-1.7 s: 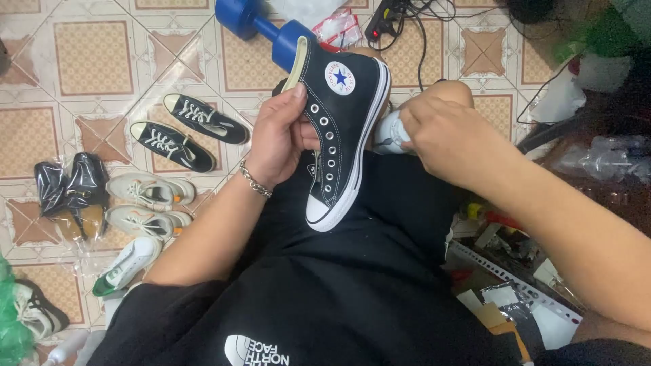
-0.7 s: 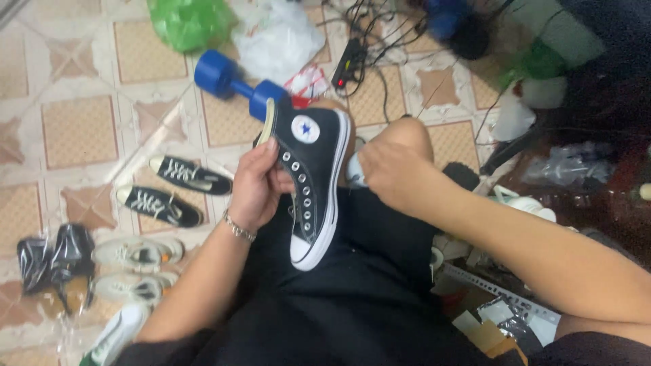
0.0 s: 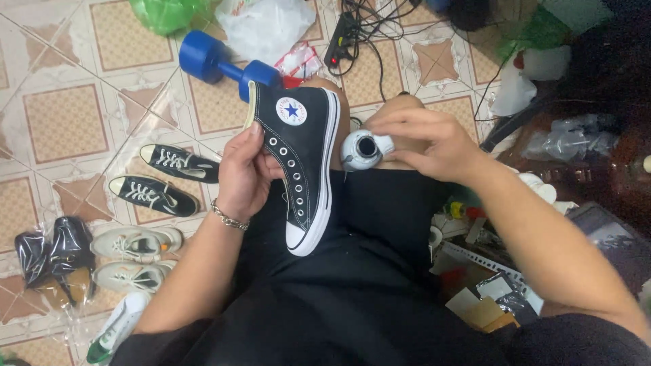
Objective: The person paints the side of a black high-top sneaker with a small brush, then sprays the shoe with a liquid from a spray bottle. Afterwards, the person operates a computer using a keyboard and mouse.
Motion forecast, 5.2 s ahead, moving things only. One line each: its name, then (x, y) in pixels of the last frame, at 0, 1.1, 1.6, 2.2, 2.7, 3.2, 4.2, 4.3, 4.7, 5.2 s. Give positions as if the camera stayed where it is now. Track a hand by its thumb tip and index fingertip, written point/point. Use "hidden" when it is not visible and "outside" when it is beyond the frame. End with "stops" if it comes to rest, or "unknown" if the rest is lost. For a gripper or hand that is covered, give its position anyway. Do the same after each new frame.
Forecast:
black high-top sneaker: (302, 158) (297, 167) (298, 162) (305, 165) (312, 165) (311, 170) (311, 163) stops
blue-handled paintbrush: hidden hidden hidden outside (515, 168) (445, 164) (492, 152) (487, 152) (487, 155) (483, 159)
white bottle cap: (384, 144) outside outside hidden hidden hidden hidden hidden hidden hidden
left hand: (254, 129)/(278, 136) (250, 132)/(265, 145) (253, 128)/(271, 139) (284, 146)/(275, 155) (280, 152)/(286, 156) (279, 157)/(286, 159) (284, 150)/(287, 151) (284, 149)/(288, 149) (284, 147)/(289, 146) (278, 147)/(286, 151)
right hand: (378, 155)/(367, 131) outside unknown

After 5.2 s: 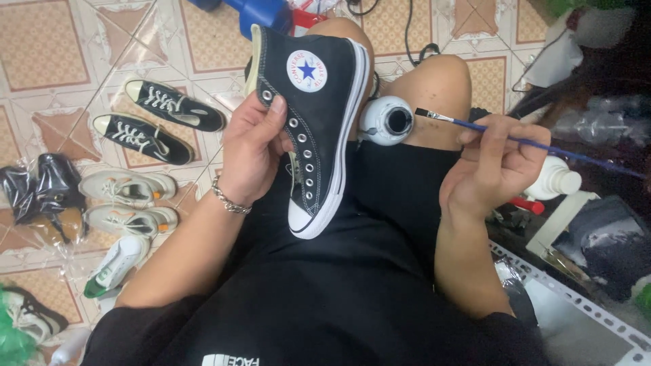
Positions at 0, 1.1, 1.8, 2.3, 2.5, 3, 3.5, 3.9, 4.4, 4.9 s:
blue-handled paintbrush: (531, 143) (443, 129) (450, 128) (451, 131) (448, 131) (443, 131) (444, 130) (442, 131) (445, 132) (451, 132)
right hand: (501, 121)/(508, 136) (394, 108)/(410, 118) (403, 108)/(417, 120) (402, 108)/(416, 120) (400, 111)/(414, 121) (392, 110)/(406, 120) (394, 110)/(410, 120) (390, 111)/(404, 121) (395, 110)/(408, 123) (396, 109)/(410, 121)

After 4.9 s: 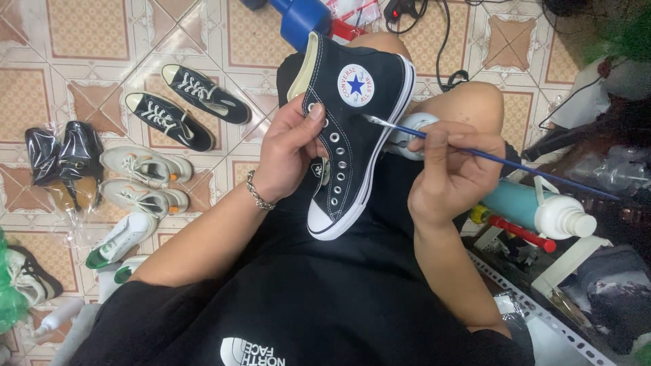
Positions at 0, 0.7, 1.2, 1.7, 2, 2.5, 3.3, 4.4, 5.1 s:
blue-handled paintbrush: (488, 157) (500, 172) (500, 179) (496, 184) (499, 184) (499, 184) (556, 185) stops
left hand: (316, 107)/(323, 121) (317, 108)/(325, 121) (317, 107)/(324, 121) (318, 106)/(325, 121) (315, 106)/(323, 120) (315, 105)/(324, 119) (316, 108)/(327, 114) (309, 105)/(325, 106) (304, 106)/(318, 113)
right hand: (437, 127)/(448, 141) (439, 134)/(452, 145) (440, 137)/(452, 149) (434, 138)/(443, 152) (433, 140)/(442, 155) (434, 139)/(445, 156) (505, 145)/(540, 167) (503, 146)/(521, 162) (516, 152)/(535, 173)

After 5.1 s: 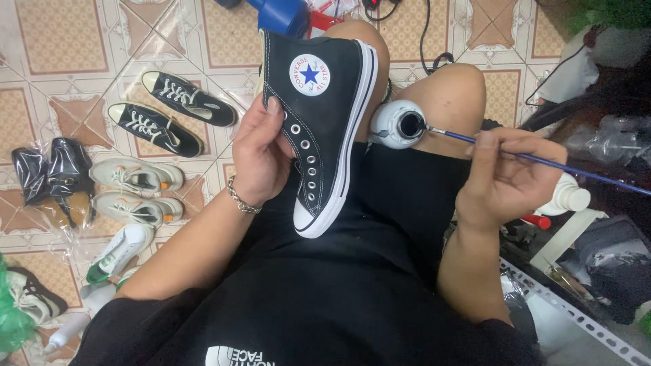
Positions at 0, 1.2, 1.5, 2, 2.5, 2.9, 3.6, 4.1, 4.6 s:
blue-handled paintbrush: (537, 160) (476, 138) (477, 139) (474, 140) (478, 133) (478, 134) (469, 171) (465, 166) (462, 174)
right hand: (493, 131)/(514, 151) (428, 114)/(442, 130) (428, 117)/(444, 132) (422, 117)/(435, 132) (429, 109)/(444, 122) (430, 110)/(445, 124) (416, 135)/(426, 152) (415, 129)/(423, 147) (416, 137)/(424, 156)

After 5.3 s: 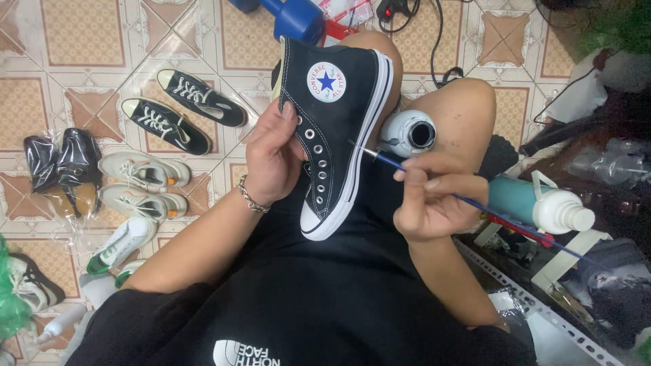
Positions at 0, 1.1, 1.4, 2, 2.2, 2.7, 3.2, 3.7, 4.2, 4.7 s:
blue-handled paintbrush: (470, 201) (550, 181) (510, 177) (552, 171) (551, 174) (546, 180) (483, 172) stops
left hand: (287, 107)/(302, 120) (294, 107)/(309, 110) (298, 109)/(313, 113) (299, 109)/(316, 112) (299, 110)/(317, 113) (302, 110)/(319, 114) (295, 108)/(314, 120) stops
right hand: (419, 156)/(427, 181) (512, 147)/(526, 172) (443, 133)/(449, 149) (504, 140)/(516, 159) (509, 142)/(522, 162) (518, 149)/(533, 171) (427, 134)/(441, 156) (425, 136)/(438, 158) (434, 137)/(446, 158) (432, 132)/(444, 155)

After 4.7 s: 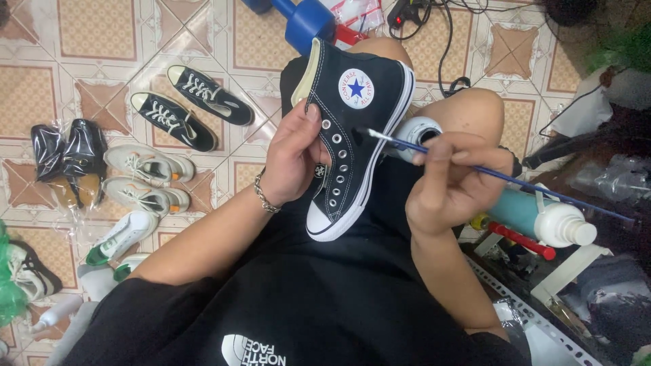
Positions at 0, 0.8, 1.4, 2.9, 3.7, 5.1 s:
blue-handled paintbrush: (496, 175) (493, 167) (488, 162) (500, 173) (511, 177) (489, 195)
right hand: (443, 137)/(454, 160) (437, 127)/(448, 149) (434, 125)/(446, 146) (443, 130)/(455, 152) (450, 131)/(465, 155) (437, 147)/(445, 174)

